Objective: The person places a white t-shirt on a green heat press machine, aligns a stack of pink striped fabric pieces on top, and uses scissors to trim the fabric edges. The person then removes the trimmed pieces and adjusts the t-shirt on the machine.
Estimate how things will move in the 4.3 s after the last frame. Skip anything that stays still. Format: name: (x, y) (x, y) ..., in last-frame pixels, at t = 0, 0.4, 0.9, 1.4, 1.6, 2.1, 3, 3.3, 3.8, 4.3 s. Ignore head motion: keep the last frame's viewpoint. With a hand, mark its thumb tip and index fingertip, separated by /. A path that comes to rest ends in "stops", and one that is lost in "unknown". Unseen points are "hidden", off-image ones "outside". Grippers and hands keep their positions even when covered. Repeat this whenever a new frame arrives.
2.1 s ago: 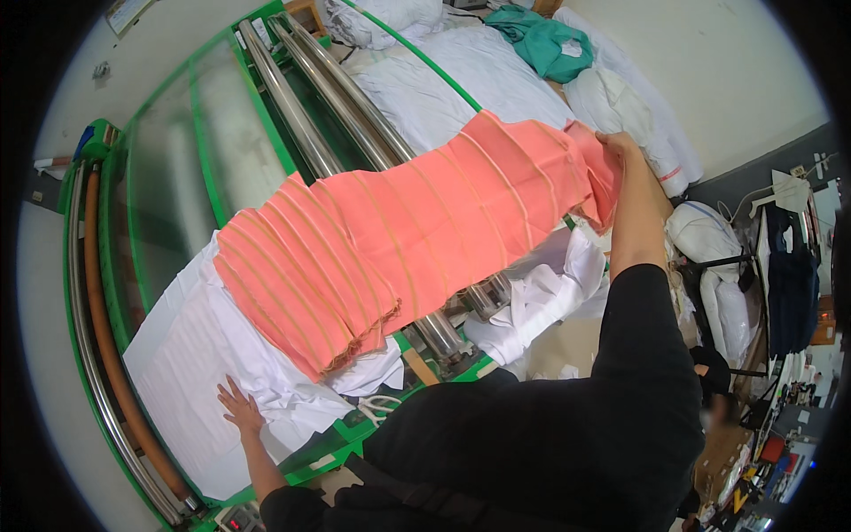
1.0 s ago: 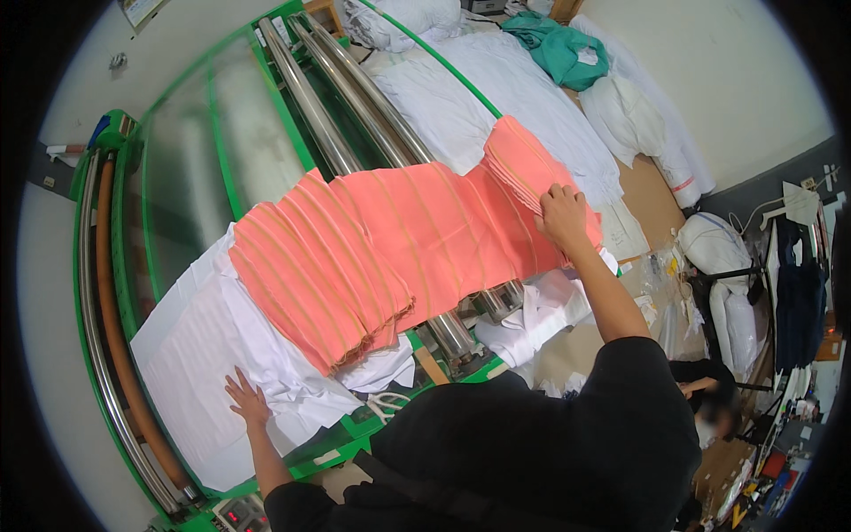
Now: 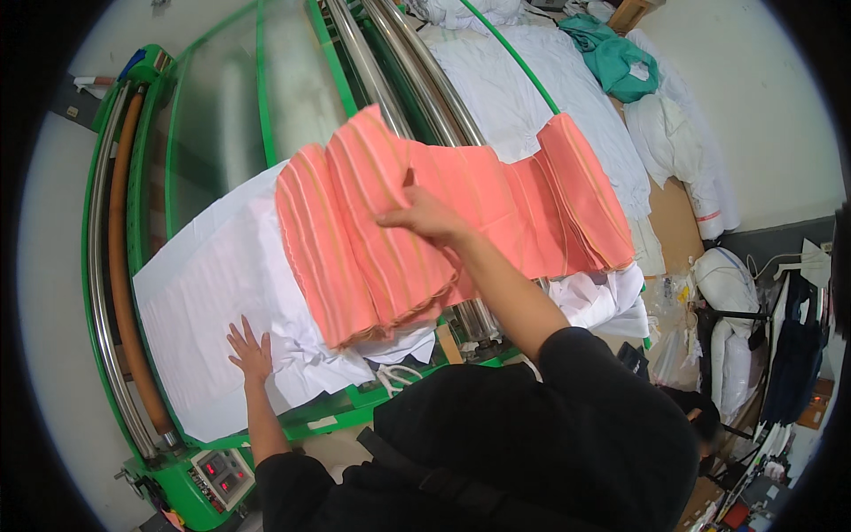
pink striped fabric: (432, 233) (464, 212) (464, 215) (462, 215) (473, 212) (482, 210) (471, 212) (470, 205) (491, 197) (472, 217)
right hand: (378, 221)/(378, 203) (534, 181)/(537, 178) (465, 217)/(494, 195) (452, 212)/(451, 190) (462, 211)/(456, 211) (474, 232)/(465, 217) (442, 211)/(446, 186) (443, 219)/(445, 190) (484, 226)/(490, 202) (444, 263)/(463, 230)

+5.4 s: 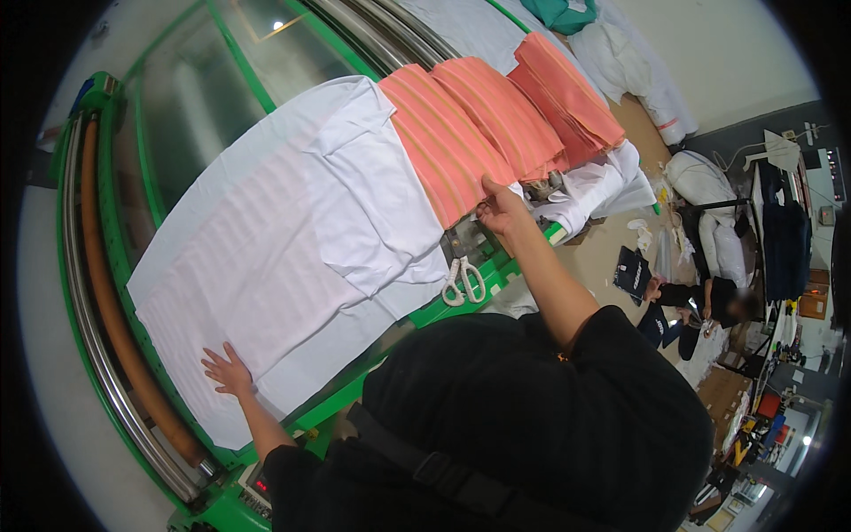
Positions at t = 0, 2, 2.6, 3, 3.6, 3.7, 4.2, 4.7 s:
large white cloth: (286, 246) (286, 246) (286, 246) (286, 246) (289, 251) (287, 254) (277, 270) (319, 240)
small white rag: hidden (648, 185) (670, 270) (549, 195) (564, 204) stops
right hand: (483, 172)/(483, 186) (694, 209)/(683, 186) (686, 269)/(676, 246) (559, 199)/(565, 186) (432, 204)/(431, 200) (403, 185)/(402, 181) (366, 110)/(364, 108) (399, 21)/(389, 19)

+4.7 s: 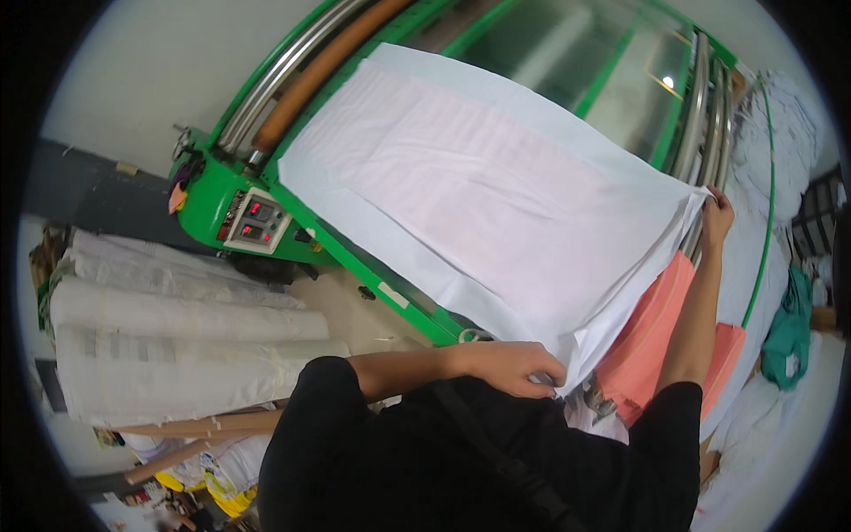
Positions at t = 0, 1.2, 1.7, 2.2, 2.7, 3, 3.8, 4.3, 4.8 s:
pink striped fabric: (658, 339) (658, 339) (658, 339) (658, 339) (666, 361) (666, 359) (660, 353) (660, 347) (655, 344)
large white cloth: (485, 206) (527, 222) (544, 246) (547, 231) (546, 228) (551, 232) (554, 250) (566, 252) (550, 239)
left hand: (547, 395)/(552, 387) (530, 383)/(536, 376) (528, 402)/(548, 394) (587, 331)/(579, 326) (581, 298)/(576, 301) (579, 319)/(574, 323) (578, 379)/(586, 359) (581, 346)/(602, 333) (584, 324)/(580, 319)
right hand: (706, 196)/(705, 185) (680, 223)/(684, 204) (593, 359)/(588, 356) (565, 351)/(572, 341) (583, 356)/(587, 350) (580, 361)/(586, 351) (574, 363)/(581, 353) (597, 356)/(583, 350) (565, 352)/(570, 346)

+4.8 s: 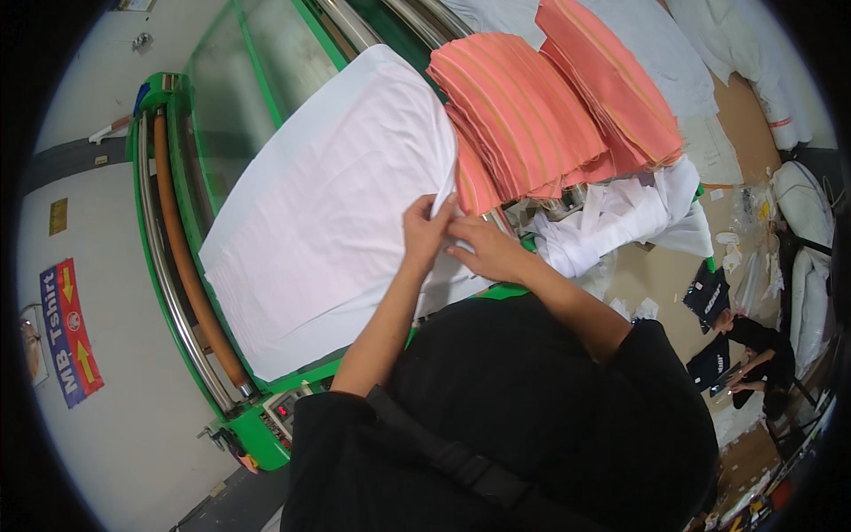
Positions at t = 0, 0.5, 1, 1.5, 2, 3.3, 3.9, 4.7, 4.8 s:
large white cloth: (339, 213) (304, 231) stops
white-handled scissors: hidden (423, 309) (423, 309) (417, 293) (439, 283) (536, 286) (555, 283) (548, 280) (548, 278)
left hand: (447, 199)/(448, 198) (311, 240)/(294, 244) (477, 218)/(477, 206) (470, 208)/(470, 204) (472, 213)/(470, 206) (466, 225)/(462, 222) (480, 205)/(478, 215) (477, 204)/(469, 207) (477, 203)/(467, 206)
right hand: (457, 237)/(456, 226) (486, 214)/(488, 206) (488, 206)/(491, 200) (430, 324)/(423, 316) (469, 291)/(460, 280) (556, 304)/(550, 275) (572, 307)/(565, 275) (565, 304)/(558, 271) (564, 304)/(557, 270)

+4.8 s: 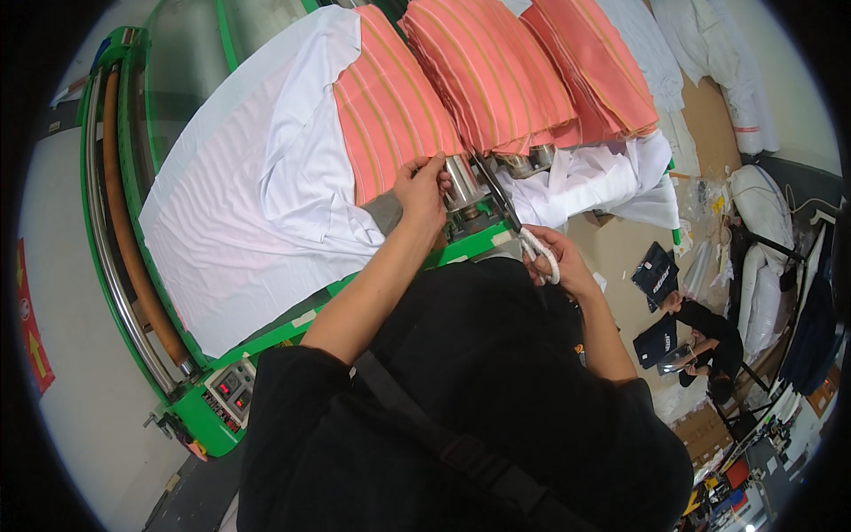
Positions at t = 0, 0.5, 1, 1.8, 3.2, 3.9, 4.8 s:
white-handled scissors: (520, 230) (478, 150) (454, 132) (471, 145) (462, 131) (427, 116) (436, 117)
left hand: (440, 153)/(428, 157) (438, 165)/(424, 162) (436, 167)/(424, 160) (436, 177)/(428, 165) (429, 172)/(424, 159) (425, 157)/(423, 138) (437, 175)/(435, 165)
right hand: (530, 262)/(521, 229) (465, 190)/(476, 152) (451, 166)/(462, 129) (461, 179)/(477, 143) (450, 169)/(467, 129) (434, 149)/(431, 113) (441, 148)/(435, 117)

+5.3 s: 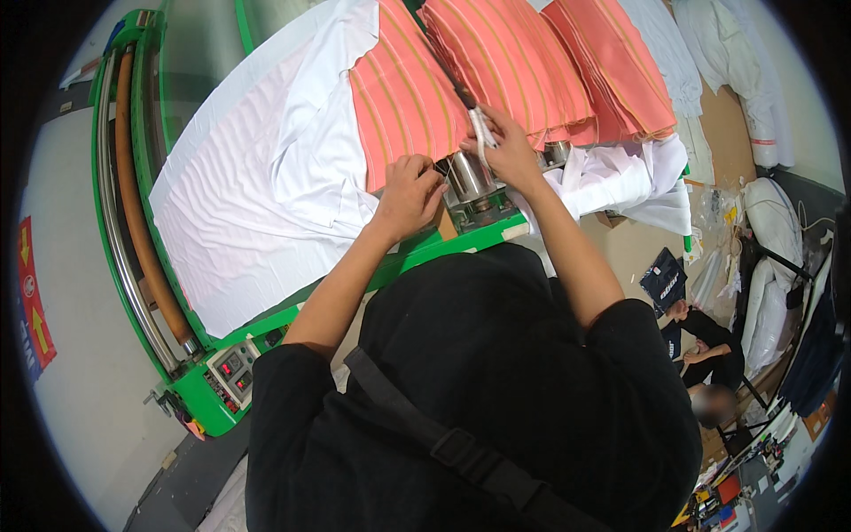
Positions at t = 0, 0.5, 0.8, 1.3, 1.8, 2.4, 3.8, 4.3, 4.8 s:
white-handled scissors: (473, 112) (524, 231) (521, 230) (502, 226) (564, 242) (481, 106) (403, 2) outside (422, 5)
left hand: (441, 188)/(439, 182) (440, 185)/(437, 181) (432, 172)/(431, 171) (435, 179)/(433, 177) (451, 188)/(454, 182) (392, 256)/(393, 259) (398, 393)/(400, 397) (395, 416)/(400, 417) (339, 57)/(330, 44)
right hand: (464, 147)/(476, 111) (531, 256)/(520, 232) (542, 237)/(523, 241) (525, 233)/(507, 242) (584, 270)/(560, 246) (462, 138)/(481, 105) (390, 18)/outside (388, 16)/outside (402, 25)/(422, 5)

